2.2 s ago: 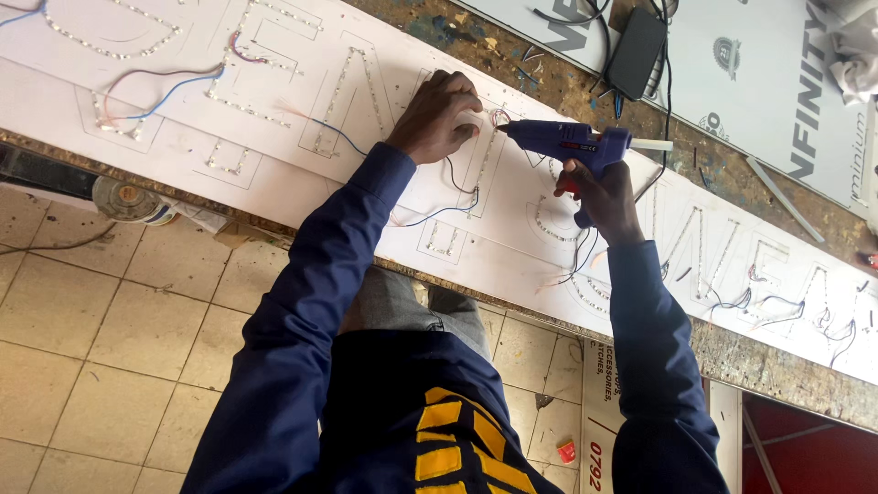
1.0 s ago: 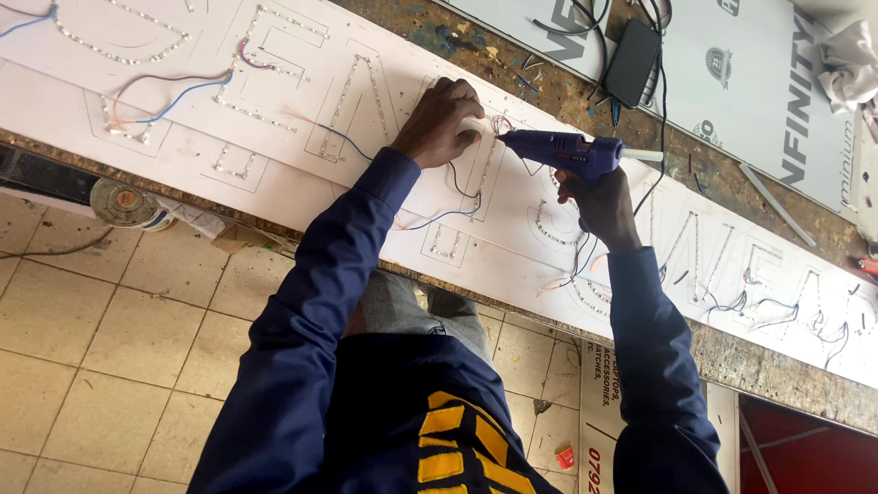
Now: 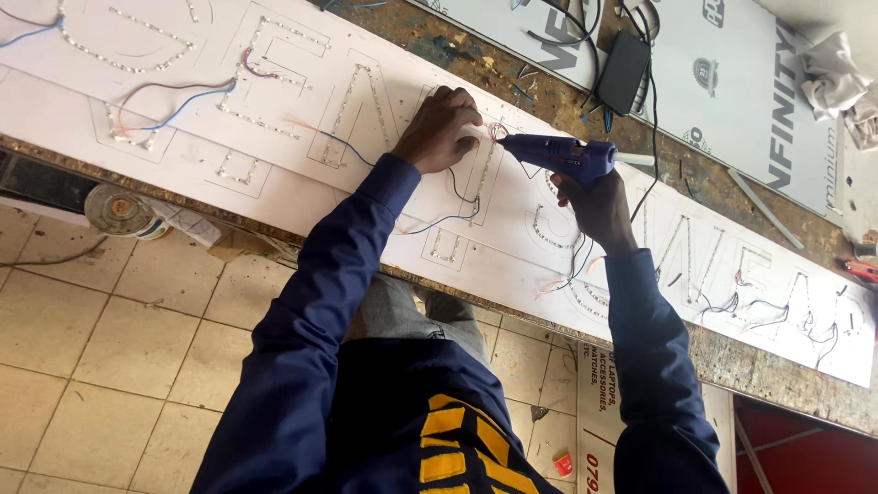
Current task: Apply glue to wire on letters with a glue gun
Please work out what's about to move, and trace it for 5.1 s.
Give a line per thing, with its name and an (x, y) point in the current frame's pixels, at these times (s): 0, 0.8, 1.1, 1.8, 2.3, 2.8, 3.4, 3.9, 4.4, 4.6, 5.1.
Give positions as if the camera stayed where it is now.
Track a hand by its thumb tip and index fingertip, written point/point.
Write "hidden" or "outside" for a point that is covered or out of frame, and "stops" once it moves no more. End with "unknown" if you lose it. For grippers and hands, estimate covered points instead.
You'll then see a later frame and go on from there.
purple hot glue gun: (565, 155) (586, 160) (648, 169) (698, 189) (597, 153) (663, 157) (787, 123) (736, 134) (664, 116) (617, 105) (528, 92)
long translucent glue stick: (767, 209) (767, 209) (767, 209) (767, 209) (767, 209) (767, 209) (767, 209) (754, 224) (807, 160) (733, 152) (571, 128)
left hand: (476, 143)/(478, 126) (473, 141)/(477, 127) (470, 138)/(476, 126) (507, 181)/(511, 161) (557, 222)/(578, 178) (652, 212)/(658, 185) (773, 170)/(766, 147) (732, 177)/(723, 174) (673, 167)/(671, 150) (641, 178)/(640, 143) (582, 149)/(572, 81)
right hand: (559, 178)/(560, 178) (581, 186)/(586, 189) (627, 184)/(620, 180) (680, 205)/(676, 184) (562, 210)/(621, 166) (670, 237)/(696, 217) (777, 180)/(800, 162) (749, 190)/(758, 185) (812, 144)/(812, 133) (790, 150)/(783, 141) (596, 122)/(600, 106)

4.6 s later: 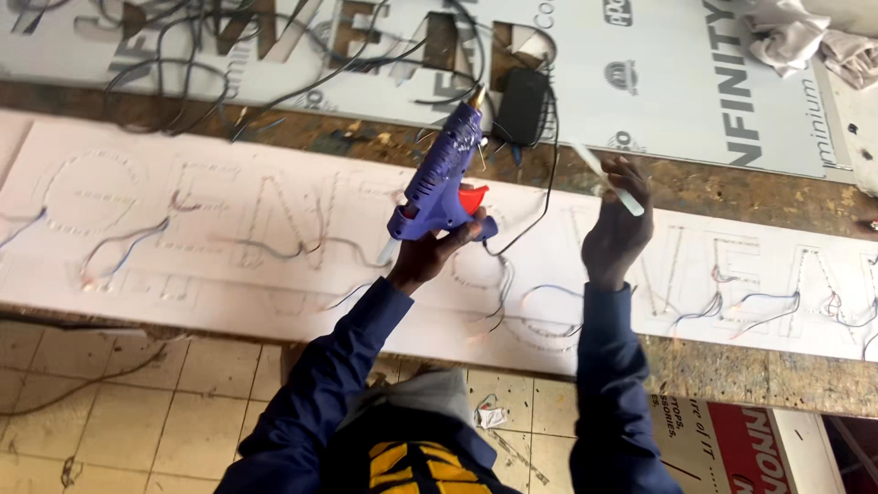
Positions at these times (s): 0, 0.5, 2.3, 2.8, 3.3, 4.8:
purple hot glue gun: (442, 176) (302, 204) hidden (469, 99) (464, 87) (272, 197)
long translucent glue stick: (608, 180) (413, 202) hidden hidden hidden (47, 177)
left hand: (485, 235)/(479, 202) (364, 239)/(333, 188) (462, 128)/(416, 72) (412, 103)/(418, 101) unknown
right hand: (606, 184)/(603, 176) (361, 216)/(368, 200) unknown

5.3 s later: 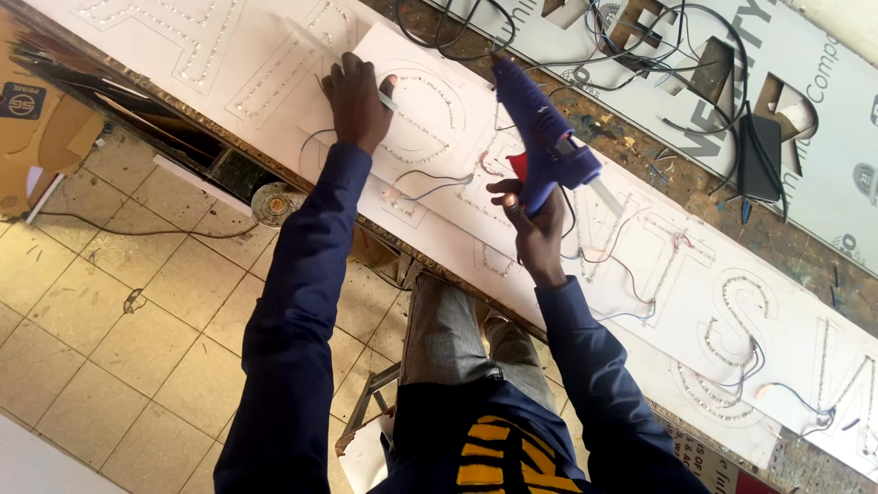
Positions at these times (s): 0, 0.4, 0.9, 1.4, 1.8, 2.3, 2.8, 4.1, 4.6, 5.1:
purple hot glue gun: (545, 134) (588, 127) (600, 140) (603, 177) (559, 168) (512, 152) (494, 162) (496, 155) stops
long translucent glue stick: (343, 69) (377, 99) (403, 108) (414, 131) (397, 133) stops
white GENTS WEAR sign board: (738, 322) (761, 341) (807, 366) (798, 355) stops
thin blue and red wire pair: (318, 133) (318, 133) (372, 149) (414, 161) (442, 169) (439, 147) (416, 161) stops
left hand: (390, 76)/(372, 80) (417, 97)/(395, 99) (430, 134)/(434, 119) (412, 143)/(444, 107) (413, 154)/(419, 149) (413, 153)/(414, 147) (426, 175)/(423, 170) (423, 170)/(422, 164) stops
right hand: (503, 193)/(515, 167) (531, 194)/(547, 157) (545, 213)/(578, 163) (602, 210)/(577, 194) (562, 186)/(544, 184) (505, 151)/(500, 176) (488, 181)/(494, 182) (498, 174)/(503, 173) (492, 182)/(498, 173) (491, 181)/(498, 173)

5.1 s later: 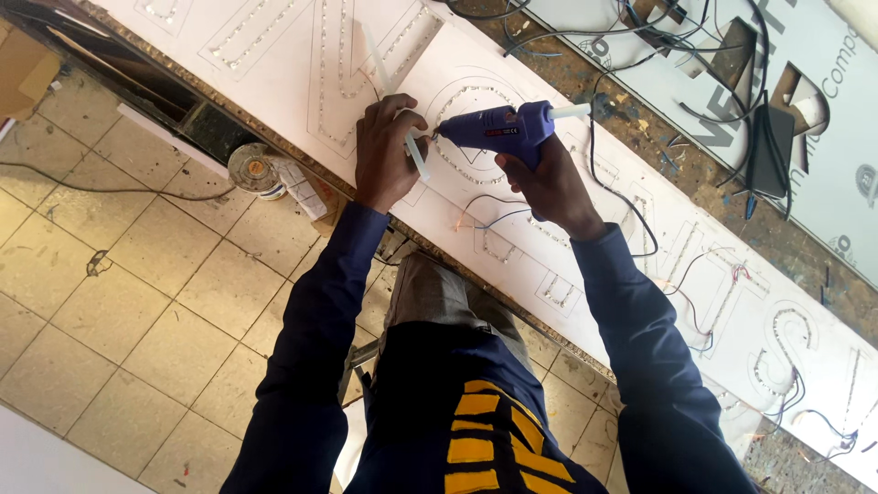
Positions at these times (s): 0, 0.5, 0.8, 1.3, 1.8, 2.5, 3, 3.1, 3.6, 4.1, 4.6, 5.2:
purple hot glue gun: (501, 130) (508, 134) (507, 136) (508, 142) (511, 131) (505, 139) (490, 148) (485, 151) (468, 165) (462, 166) (464, 160) (471, 148)
long translucent glue stick: (394, 103) (390, 101) (389, 103) (390, 103) (392, 97) (391, 95) (395, 83) stops
right hand: (500, 159)/(508, 151) (507, 164)/(516, 152) (501, 164)/(511, 155) (505, 170)/(518, 158) (509, 161)/(530, 154) (499, 161)/(520, 164) (473, 161)/(477, 176) (465, 162)/(469, 179) (447, 176)/(455, 189) (440, 176)/(457, 200) (444, 172)/(462, 188) (451, 157)/(468, 174)

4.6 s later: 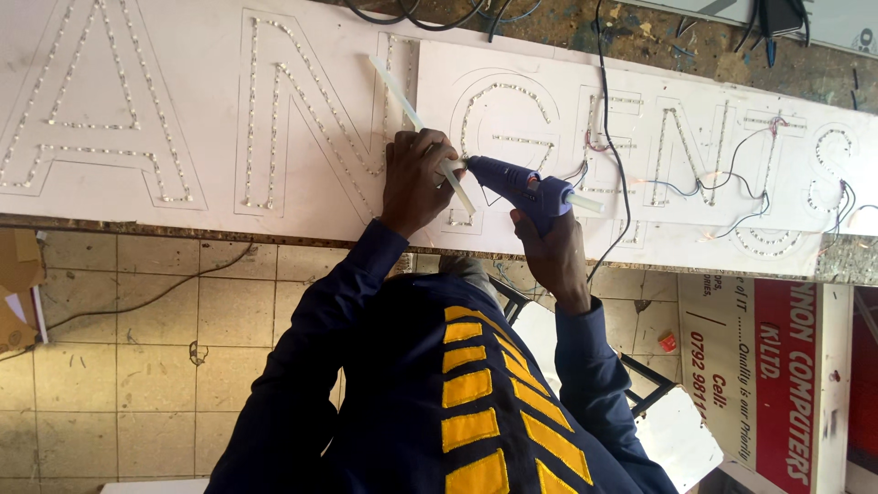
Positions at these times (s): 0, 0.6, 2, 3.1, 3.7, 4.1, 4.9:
purple hot glue gun: (525, 189) (529, 179) (546, 193) (615, 156) (618, 154) (618, 151) (611, 152)
right hand: (517, 212)/(533, 212) (519, 198)/(535, 200) (539, 221)/(557, 224) (625, 165)/(613, 160) (624, 167)/(615, 163) (619, 161)/(616, 161) (609, 162)/(612, 166)

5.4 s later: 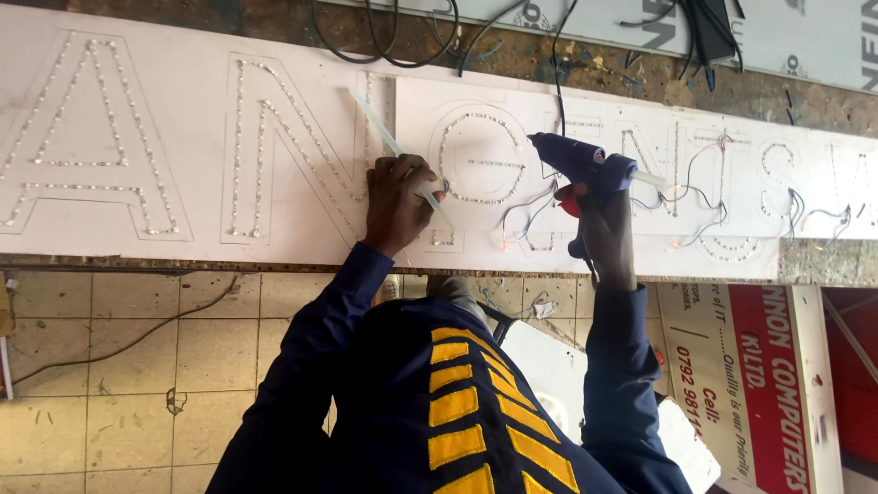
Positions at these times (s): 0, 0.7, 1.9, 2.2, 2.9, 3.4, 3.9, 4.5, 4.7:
purple hot glue gun: (587, 165) (539, 135) (534, 129) (533, 133) (539, 126) (538, 126) (542, 124) (516, 147) (505, 150)
right hand: (577, 178)/(586, 169) (544, 144)/(543, 144) (534, 142)/(535, 144) (534, 145)/(536, 147) (536, 138)/(541, 137) (534, 138)/(542, 140) (535, 133)/(546, 142) (522, 154)/(517, 155) (506, 159)/(508, 165)

